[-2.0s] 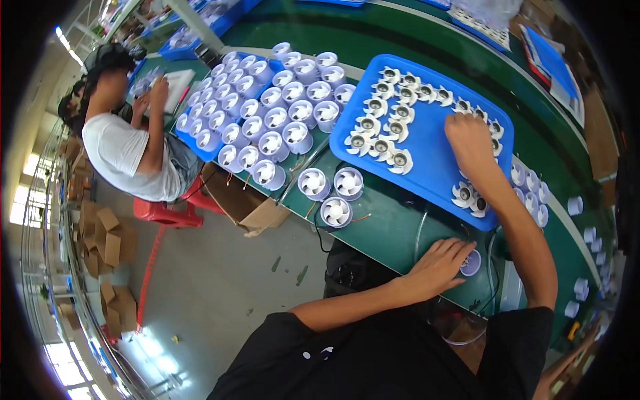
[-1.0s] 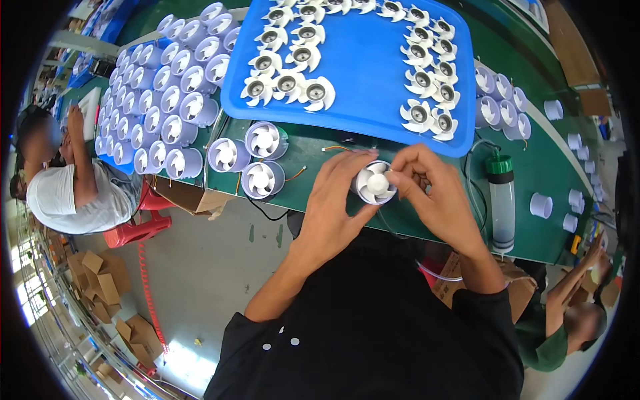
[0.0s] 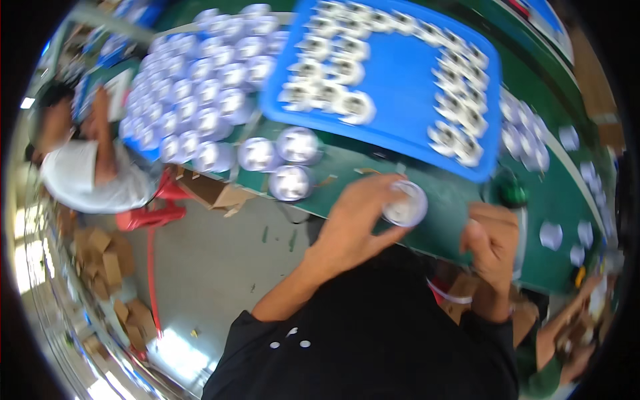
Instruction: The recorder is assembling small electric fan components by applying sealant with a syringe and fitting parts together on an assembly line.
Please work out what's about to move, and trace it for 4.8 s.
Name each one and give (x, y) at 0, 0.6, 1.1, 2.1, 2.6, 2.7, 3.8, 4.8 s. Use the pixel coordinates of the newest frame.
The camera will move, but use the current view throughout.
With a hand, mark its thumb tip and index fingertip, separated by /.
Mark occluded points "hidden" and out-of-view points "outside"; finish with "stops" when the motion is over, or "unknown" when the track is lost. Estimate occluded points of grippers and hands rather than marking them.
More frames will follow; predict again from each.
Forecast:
lavender fan housing: (404, 204) (137, 93) (163, 55) hidden hidden hidden hidden hidden
white fan impeller: (402, 205) (136, 91) (163, 54) hidden hidden hidden hidden hidden
lavender fan housing: (551, 235) (551, 235) (551, 235) (555, 230) (436, 221) (431, 220) (436, 220) hidden
sealant syringe with green cap: (515, 220) (515, 220) (515, 220) (515, 220) (515, 220) (517, 228) (512, 235) (512, 236)
left hand: (401, 224)/(405, 193) (151, 90)/(128, 86) (174, 50)/(154, 52) (392, 215)/(392, 215) (419, 235)/(440, 199) (416, 233)/(436, 194) (431, 238)/(442, 202) unknown
right hand: (461, 226)/(469, 245) (461, 203)/(457, 219) (458, 206)/(454, 221) (540, 244)/(547, 242) (494, 233)/(517, 212) (512, 222)/(539, 207) (557, 299)/(569, 184) (551, 310)/(563, 193)

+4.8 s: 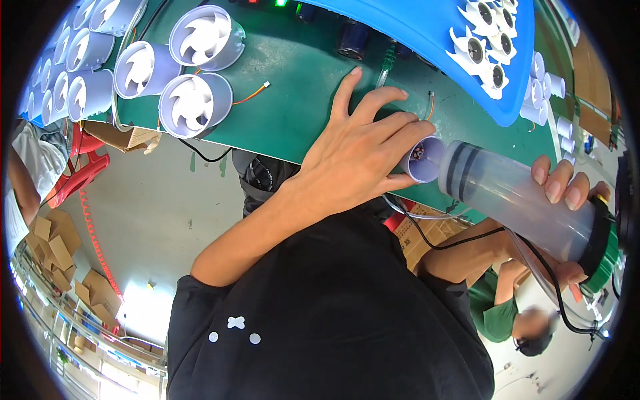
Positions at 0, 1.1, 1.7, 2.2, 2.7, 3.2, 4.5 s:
sealant syringe with green cap: (530, 208) (529, 208) (553, 243) (507, 181) stops
right hand: (558, 314)/(602, 190) (565, 297)/(599, 182) (566, 240)/(573, 222) (507, 156)/(534, 144) outside outside (419, 163)/(419, 148)

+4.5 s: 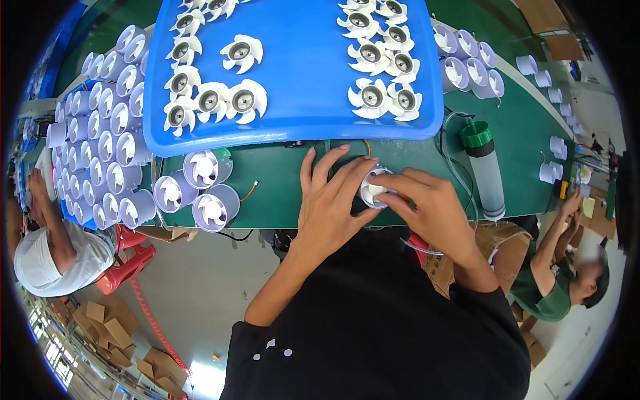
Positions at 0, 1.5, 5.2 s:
lavender fan housing: (378, 188) (65, 200) hidden
white fan impeller: (376, 188) (65, 199) hidden
left hand: (375, 204)/(373, 161) (71, 196)/(59, 196) unknown
right hand: (385, 196)/(380, 185) (397, 157)/(406, 171) (498, 168)/(501, 167)

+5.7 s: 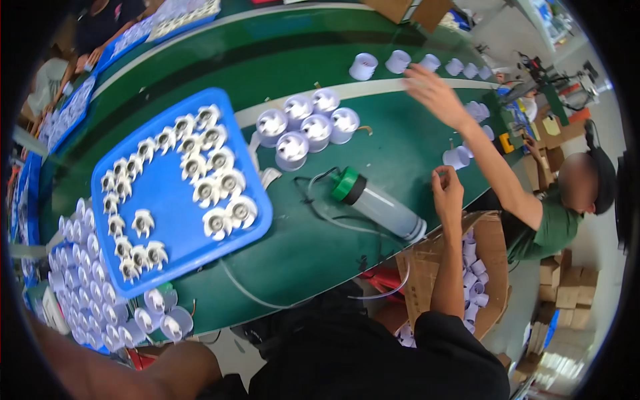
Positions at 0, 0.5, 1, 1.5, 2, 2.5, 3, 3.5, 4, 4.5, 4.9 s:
lavender fan housing: (398, 62) (398, 62) (398, 62) (391, 65) (395, 63) (413, 70) (422, 86) (521, 143) hidden hidden hidden
lavender fan housing: (429, 64) (429, 64) (429, 64) (429, 64) (429, 64) (418, 60) (418, 69) (515, 111) hidden hidden hidden
lavender fan housing: (455, 158) (455, 158) (455, 158) (455, 158) (455, 158) (455, 158) (455, 158) (455, 158) (455, 158) (465, 170) (474, 156)
right hand: (433, 174)/(436, 174) (428, 179)/(434, 178) (393, 131)/(395, 123) (378, 83)/(396, 62) (377, 67)/(397, 48) (412, 63)/(434, 51) (412, 74)/(419, 58) (511, 127)/(528, 109) (449, 269)/(457, 261) (467, 168)/(468, 163) (477, 152)/(479, 146)

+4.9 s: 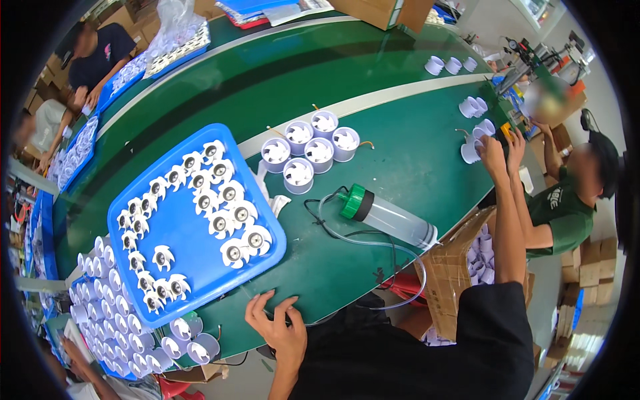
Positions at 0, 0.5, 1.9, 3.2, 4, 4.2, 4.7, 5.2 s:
sealant syringe with green cap: (389, 218) (389, 218) (353, 241) (332, 256) (409, 215) (411, 201) (389, 210) (400, 201)
lavender fan housing: (472, 151) (319, 284) (239, 321) (234, 331) (242, 320) (248, 310) (254, 306) (255, 305)
lavender fan housing: (480, 136) (318, 254) (301, 261) (301, 261) (301, 261) (309, 259) (314, 256) (315, 254)
left hand: (286, 310)/(291, 303) (327, 311)/(299, 290) (316, 298)/(280, 274) (320, 297)/(283, 274) (316, 296)/(285, 271) (316, 286)/(310, 266) stops
right hand: (477, 146)/(479, 139) (339, 272)/(338, 258) (453, 239)/(336, 146) (398, 285)/(310, 172) (489, 238)/(417, 138) (487, 209)/(421, 132) (454, 205)/(388, 142) (462, 196)/(400, 132)

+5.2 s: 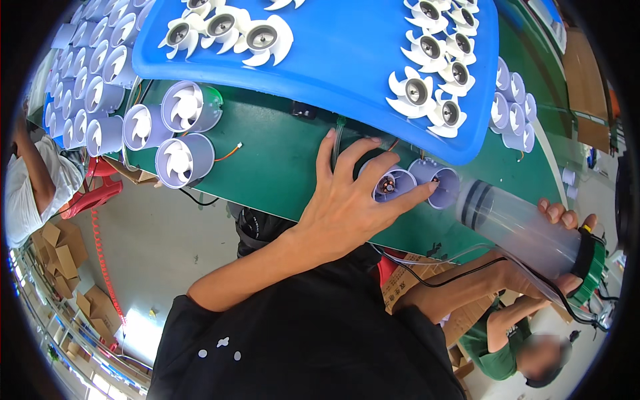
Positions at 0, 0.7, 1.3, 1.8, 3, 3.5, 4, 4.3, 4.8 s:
sealant syringe with green cap: (530, 237) (544, 267) (508, 230) (525, 256) (552, 315) stops
white fan impeller: outside outside outside outside outside outside (357, 204) (373, 221) (345, 227)
lavender fan housing: (394, 188) (383, 195) (388, 194) (378, 193) (356, 183) (349, 177) (356, 198) (367, 205) (358, 211)
left hand: (389, 203)/(428, 189) (368, 215)/(387, 162) (374, 215)/(388, 164) (366, 213)/(384, 163) (358, 208)/(357, 154) (354, 204)/(342, 145) (351, 217)/(358, 162) (357, 223)/(373, 171) (354, 243)/(358, 205)
right hand: (571, 297)/(584, 215) (571, 326)/(595, 246) (562, 298)/(574, 188) (556, 327)/(583, 246) (334, 40)/(311, 22) (362, 10)/outside (384, 194)/(393, 189) (377, 221)/(390, 217) (473, 181)/(450, 218)

